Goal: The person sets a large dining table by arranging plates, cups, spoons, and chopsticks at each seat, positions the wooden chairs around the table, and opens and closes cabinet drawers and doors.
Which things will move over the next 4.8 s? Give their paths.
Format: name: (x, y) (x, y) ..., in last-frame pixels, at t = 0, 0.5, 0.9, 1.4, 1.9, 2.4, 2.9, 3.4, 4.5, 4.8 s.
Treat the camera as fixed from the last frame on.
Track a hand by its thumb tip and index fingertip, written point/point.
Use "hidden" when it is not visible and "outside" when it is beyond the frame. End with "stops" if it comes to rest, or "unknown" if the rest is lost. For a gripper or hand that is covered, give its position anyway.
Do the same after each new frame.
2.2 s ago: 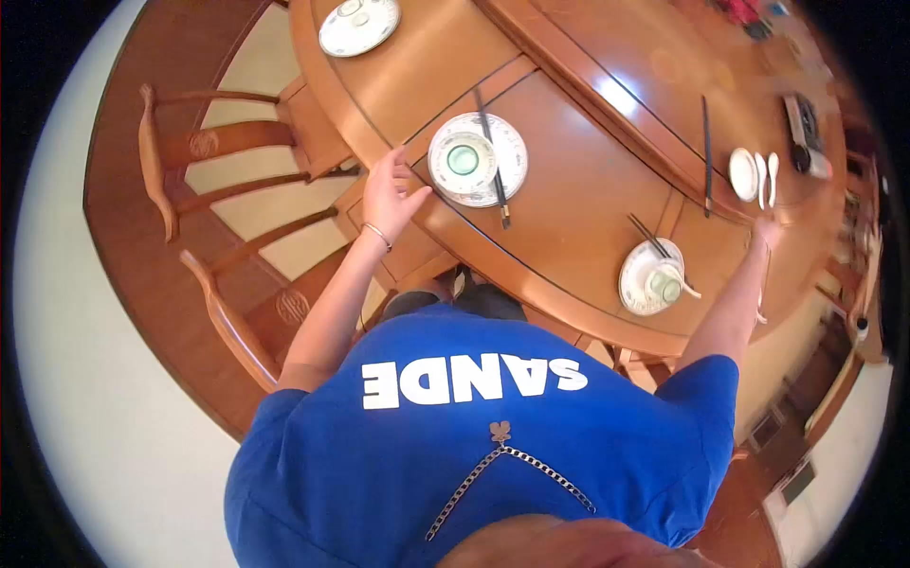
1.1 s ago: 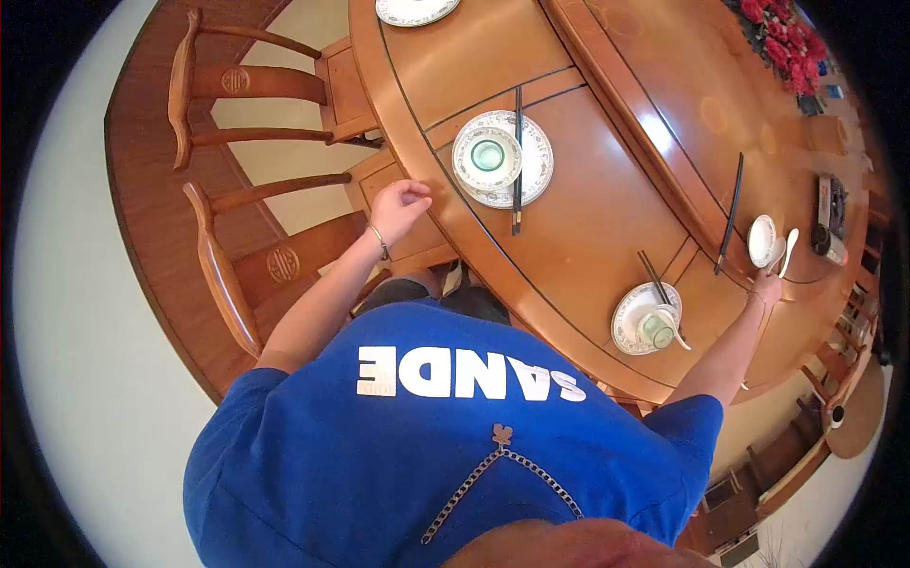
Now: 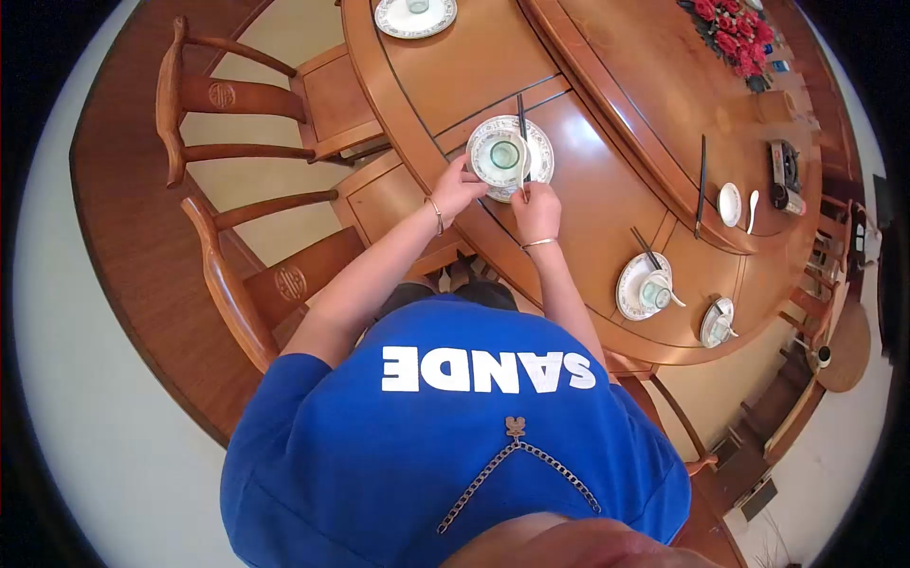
white ceramic spoon: (752, 209) (752, 209) (752, 209) (752, 209) (752, 200) (759, 213) (723, 144) (624, 31) outside (434, 8)
small white bowl: (729, 204) (729, 204) (729, 204) (729, 204) (729, 204) (729, 204) (732, 202) (575, 33) (416, 6) (416, 6)
small clear glass cup: (417, 4) (417, 4) (417, 4) (417, 4) (417, 4) outside outside (358, 22) outside outside
left hand: (488, 186)/(474, 156) (492, 185)/(479, 155) (475, 187)/(463, 161) (400, 164)/(387, 154) (427, 63)/(410, 55) (440, 5)/outside outside (366, 22)/(346, 10) (413, 1)/outside (416, 5)/outside
right hand: (519, 192)/(526, 191) (515, 192)/(523, 188) (715, 211)/(717, 214) (739, 232)/(747, 237) (746, 218)/(748, 226) (746, 219)/(746, 223) (735, 215)/(734, 224) (600, 43)/(601, 54) (445, 10)/(448, 16) (439, 17)/(445, 12)

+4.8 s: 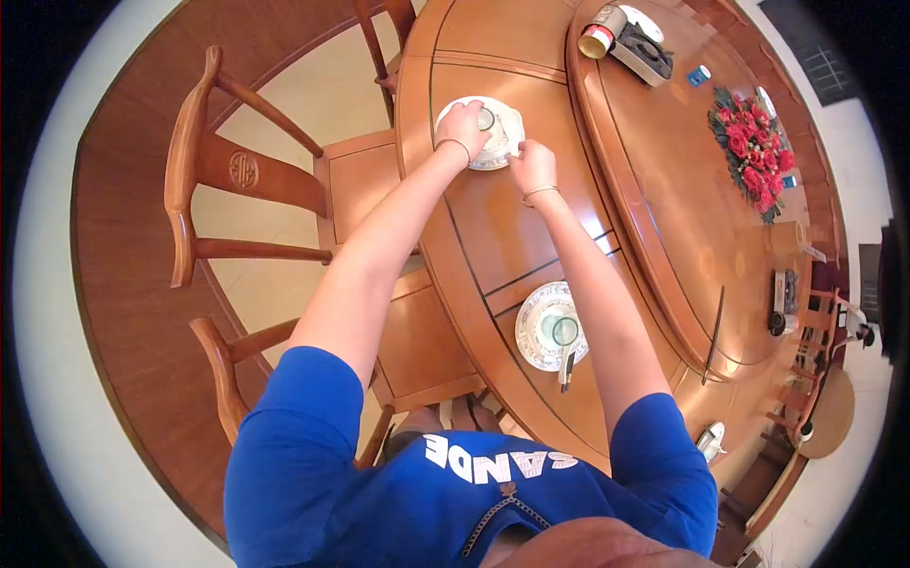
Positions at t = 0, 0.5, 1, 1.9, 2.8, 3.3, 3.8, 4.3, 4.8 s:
small white bowl: (491, 133) (475, 135) stops
pair of black chopsticks: (714, 335) (714, 335) (714, 335) (689, 248) (505, 133) (501, 144) stops
wooden chair with carved back: (391, 355) (391, 355) (391, 355) (391, 355) (391, 355) (391, 355) (391, 355) (391, 355) (350, 392)
left hand: (489, 133)/(480, 104) (474, 150)/(449, 121) (407, 344)/(396, 331) (400, 383)/(394, 374) (380, 405)/(374, 392) (390, 408)/(384, 393) (413, 437)/(410, 419) (404, 482)/(404, 468) (246, 424)/(255, 393)
right hand: (512, 156)/(519, 150) (484, 157)/(504, 146) (682, 276)/(689, 275) (671, 276)/(672, 290) (503, 164)/(512, 162) (553, 308)/(551, 303) (581, 450)/(579, 447) (565, 491)/(569, 486) (409, 525)/(423, 503)

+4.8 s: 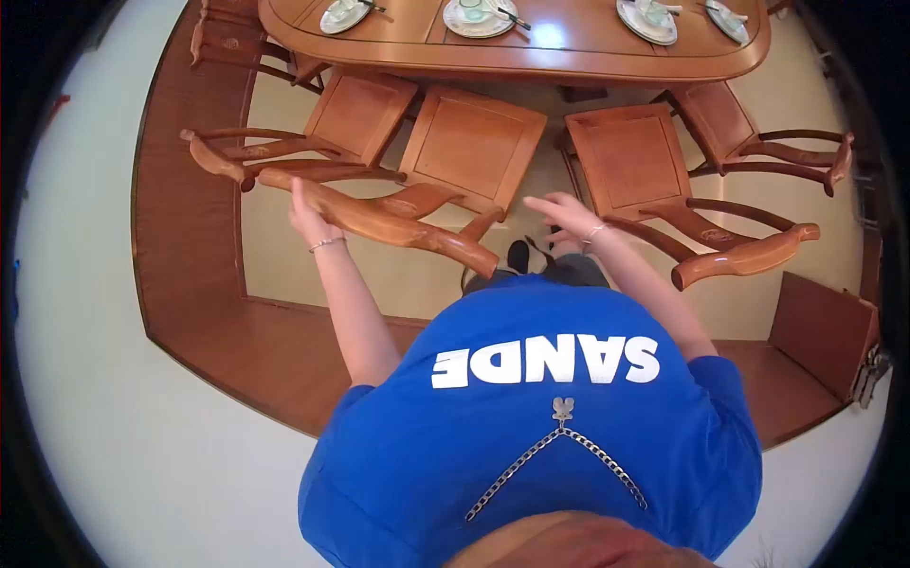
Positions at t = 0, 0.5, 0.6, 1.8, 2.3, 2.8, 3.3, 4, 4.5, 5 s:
wooden chair with carved back: (424, 196) (425, 192) (425, 193) (438, 174) stops
wooden chair with carved back: (303, 142) (303, 142) (303, 142) (303, 142) (284, 137) (291, 137) (280, 135) (311, 138) stops
left hand: (293, 181)/(302, 179) (307, 171)/(310, 160) (304, 174)/(307, 162) (219, 178)/(236, 169) (195, 157)/(224, 140) (213, 145)/(223, 139) (197, 152)/(213, 148) (351, 247)/(354, 244) (453, 258)/(451, 258) (573, 251)/(558, 255)
right hand: (529, 201)/(544, 202) (468, 215)/(468, 220) (472, 215)/(473, 219) (412, 235)/(409, 244) (268, 150)/(262, 157) (274, 147)/(276, 151) (268, 203)/(273, 213) (531, 360)/(530, 358) (578, 357)/(575, 355) (660, 377)/(656, 379)

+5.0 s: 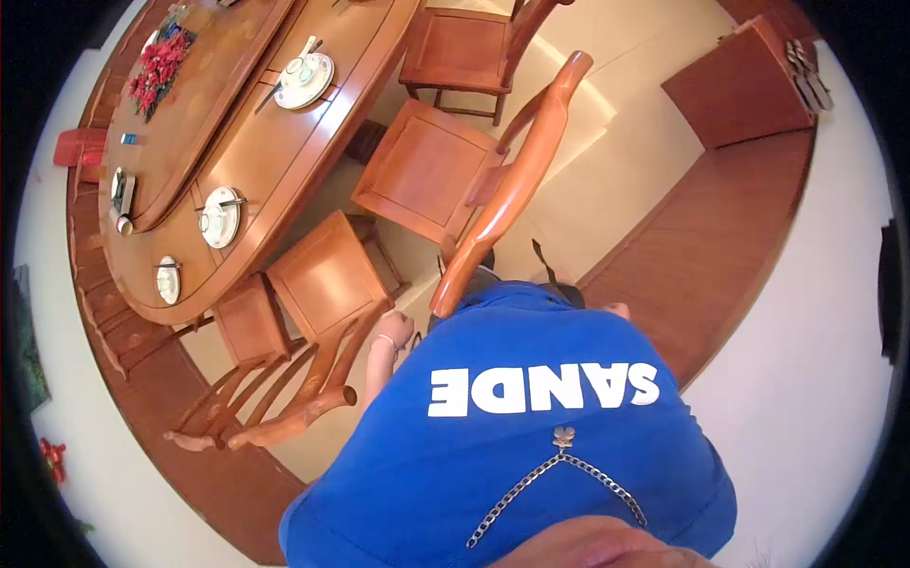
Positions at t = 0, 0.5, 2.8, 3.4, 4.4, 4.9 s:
wooden chair with carved back: (481, 50) (481, 50) (534, 17) outside outside hidden
left hand: (410, 322)/(408, 330) (480, 298)/(482, 303) (536, 46)/(539, 46) (548, 18)/(549, 25) outside outside
right hand: (601, 307)/(602, 309) (655, 216)/(654, 220) outside (677, 61)/(677, 62) (694, 50)/(691, 53) (701, 10)/(696, 13)

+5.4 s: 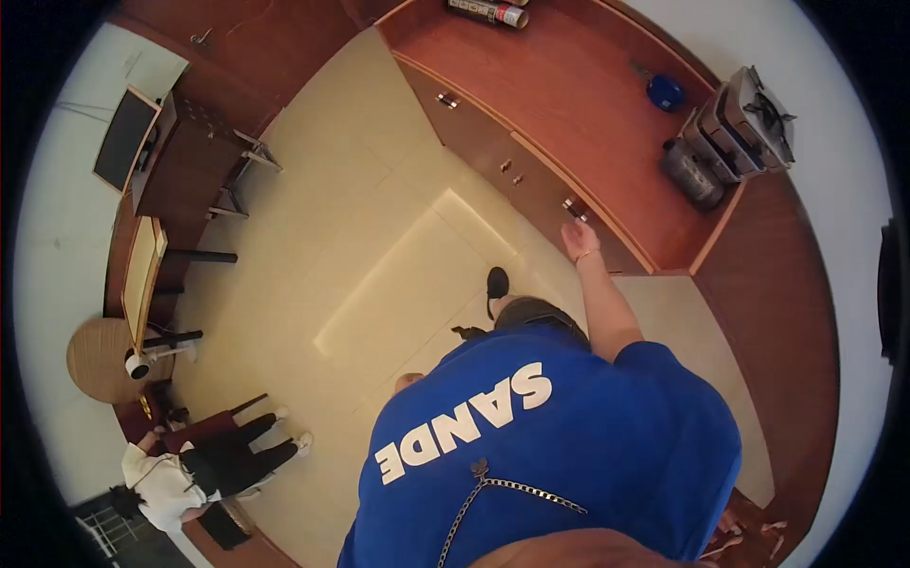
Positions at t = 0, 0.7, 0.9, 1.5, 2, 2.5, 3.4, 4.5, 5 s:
wooden drawer with metal handle: (576, 206) (568, 212) (570, 207) (584, 202) (585, 184) (580, 191) stops
left hand: (421, 377)/(420, 384) (348, 260)/(348, 269) (347, 208)/(350, 213) (351, 197)/(347, 202) (376, 153)/(377, 154) (351, 123)/(353, 126) (327, 106)/(326, 111) (388, 84)/(409, 61) (319, 164)/(325, 154)
right hand: (578, 216)/(574, 218) (566, 226)/(569, 223) (568, 222)/(571, 221) (582, 216)/(584, 215) (585, 194)/(579, 192) (459, 97)/(457, 105) (434, 112)/(438, 113) (460, 133)/(460, 141) (506, 177)/(512, 185)

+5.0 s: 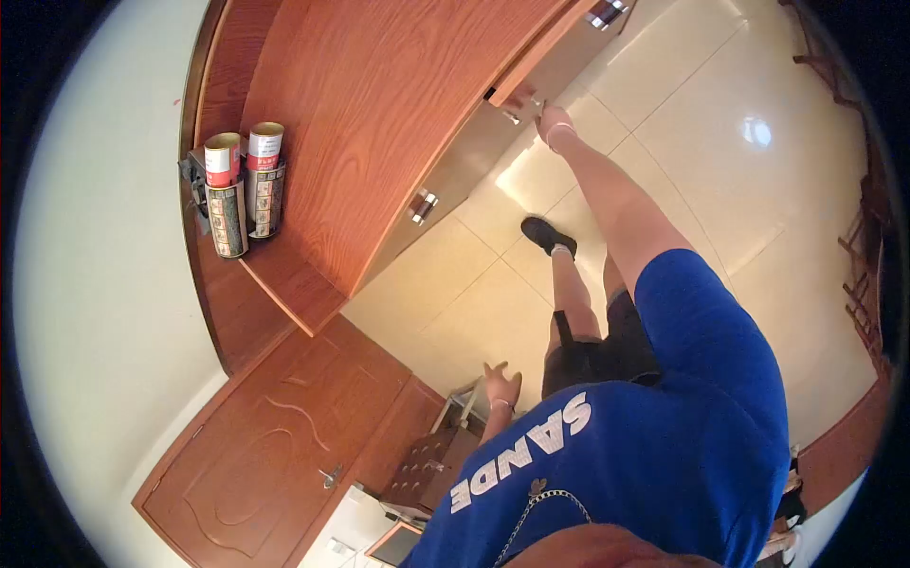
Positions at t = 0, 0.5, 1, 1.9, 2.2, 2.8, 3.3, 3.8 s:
wooden cabinet door with knob: (576, 68) (593, 85) (658, 107) (582, 92) (562, 79) (588, 62) stops
wooden cabinet door with knob: (462, 173) (462, 173) (452, 177) (480, 187) (470, 167) stops
left hand: (518, 373)/(503, 362) (533, 304)/(527, 295) (532, 117)/(518, 123) (543, 150)/(540, 154) (526, 127)/(523, 133) (527, 230)/(523, 219) (485, 261)/(481, 259) (556, 205)/(551, 201)
right hand: (536, 116)/(544, 108) (586, 137)/(583, 136) (667, 168)/(655, 159) (582, 138)/(574, 135) (546, 119)/(542, 118) (639, 223)/(645, 219) (682, 344)/(680, 343) (743, 336)/(738, 337)

